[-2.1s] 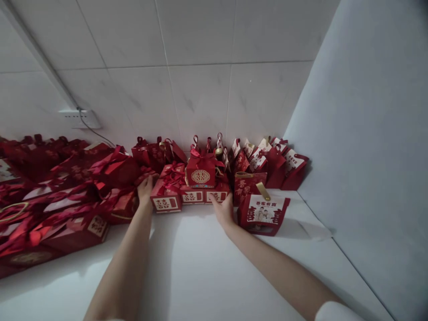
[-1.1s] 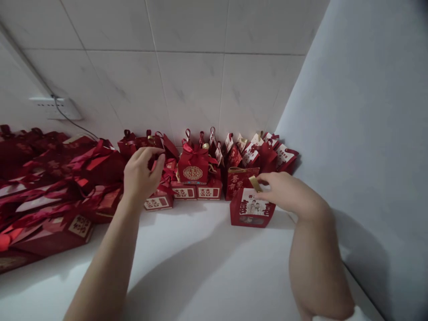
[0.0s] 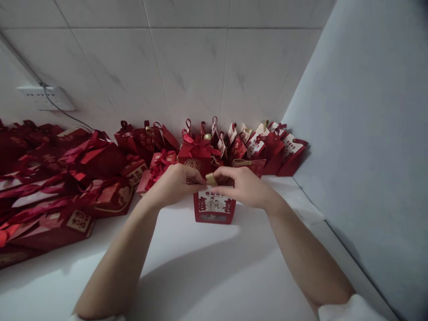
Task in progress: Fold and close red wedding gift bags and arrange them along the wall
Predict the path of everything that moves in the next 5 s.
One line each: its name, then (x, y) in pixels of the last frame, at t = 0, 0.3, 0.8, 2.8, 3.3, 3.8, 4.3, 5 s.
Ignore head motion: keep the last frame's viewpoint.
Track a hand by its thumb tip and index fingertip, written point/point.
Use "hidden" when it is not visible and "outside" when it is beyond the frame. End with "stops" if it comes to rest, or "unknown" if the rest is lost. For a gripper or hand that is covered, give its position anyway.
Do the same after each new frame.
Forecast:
red wedding gift bag with couple card, window and gold strap: (215, 204) (215, 203) (214, 203) (259, 158) (251, 164) (225, 173) (219, 170) (221, 168)
left hand: (204, 187)/(206, 188) (205, 188)/(206, 188) (206, 185)/(206, 184) (214, 192)/(218, 158) (233, 194)/(223, 153) (201, 160)/(220, 174) (199, 167)/(217, 173) (202, 167)/(216, 163)
right hand: (214, 186)/(214, 181) (223, 178)/(222, 180) (219, 186)/(218, 188) (297, 143)/(260, 143) unknown

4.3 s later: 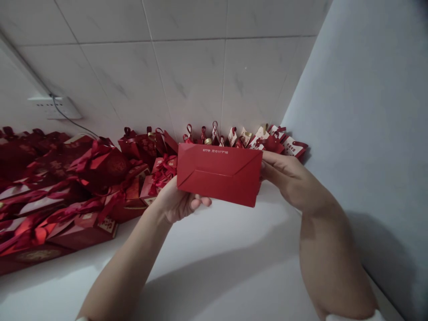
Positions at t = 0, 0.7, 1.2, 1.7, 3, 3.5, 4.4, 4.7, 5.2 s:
red wedding gift bag with couple card, window and gold strap: (219, 174) (221, 173) (208, 164) (200, 164) (199, 211) (209, 217) (216, 224) (217, 222) (219, 218)
left hand: (200, 171)/(217, 177) (204, 171)/(217, 167) unknown
right hand: (253, 161)/(234, 153) (223, 194)/(224, 146) (221, 182)/(208, 168) (202, 202)/(193, 203) (220, 181)/(222, 184) (217, 200)/(219, 203) (223, 188)/(219, 195) (212, 199)/(214, 194) (218, 196)/(222, 198)

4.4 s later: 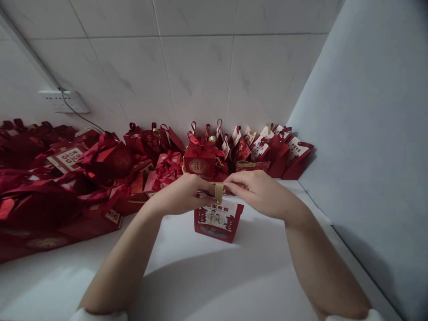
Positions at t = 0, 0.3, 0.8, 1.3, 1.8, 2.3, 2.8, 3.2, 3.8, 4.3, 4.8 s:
red wedding gift bag with couple card, window and gold strap: (218, 219) (219, 218) (222, 214) (221, 204) (221, 211) (207, 210) (221, 214) (218, 211) (215, 203) (213, 200) (213, 199)
left hand: (213, 202)/(219, 204) (218, 199)/(214, 203) (221, 197)/(220, 195) (217, 181)/(217, 180) (218, 177)/(214, 174) (209, 196)/(204, 196) (220, 170)/(221, 172) (220, 174)/(217, 175) (211, 162)/(206, 169) (211, 166)/(207, 170) (205, 156)/(201, 165)
right hand: (227, 185)/(222, 191) (216, 195)/(217, 190) (222, 192)/(225, 194) (228, 181)/(228, 183) (228, 196)/(237, 211) (219, 196)/(217, 177) (227, 170)/(233, 174) (225, 172)/(228, 177) (228, 173)/(215, 165) (226, 173)/(213, 162) (218, 178)/(206, 165)

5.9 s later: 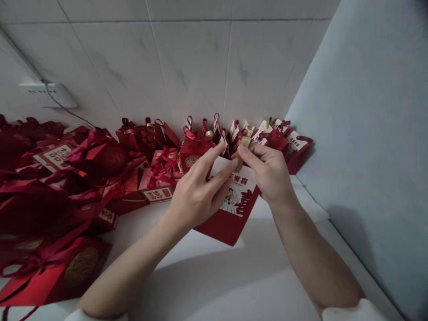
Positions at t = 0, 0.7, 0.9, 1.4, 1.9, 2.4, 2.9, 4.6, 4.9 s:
red wedding gift bag with couple card, window and gold strap: (229, 202) (222, 216) (221, 212) (217, 211) (209, 201) (203, 195) (211, 206) (201, 166) (219, 162)
left hand: (226, 182)/(243, 164) (228, 187)/(222, 174) (230, 192)/(227, 190) (227, 183)/(216, 188) (212, 164)/(205, 172) (178, 146)/(195, 147) (184, 141)/(199, 147) (196, 192)/(199, 146) (196, 160)/(207, 154)
right hand: (239, 146)/(236, 160) (223, 163)/(220, 171) (219, 170)/(217, 175) (221, 160)/(217, 162) (223, 163)/(218, 174) (226, 177)/(199, 192) (235, 215)/(189, 182) (230, 163)/(234, 169) (234, 156)/(217, 152)

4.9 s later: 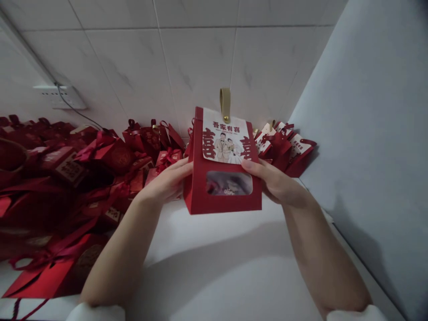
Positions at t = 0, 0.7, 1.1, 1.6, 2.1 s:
red wedding gift bag with couple card, window and gold strap: (224, 162) (221, 170) (210, 216) (211, 217) (226, 216)
left hand: (203, 161)/(212, 155) (202, 169)/(208, 166) (199, 183)/(197, 188) (173, 229)/(177, 222) (176, 248)/(178, 251)
right hand: (240, 157)/(222, 153) (230, 174)/(226, 158) (218, 198)/(218, 202) (217, 198)/(218, 205) (236, 187)/(239, 199)

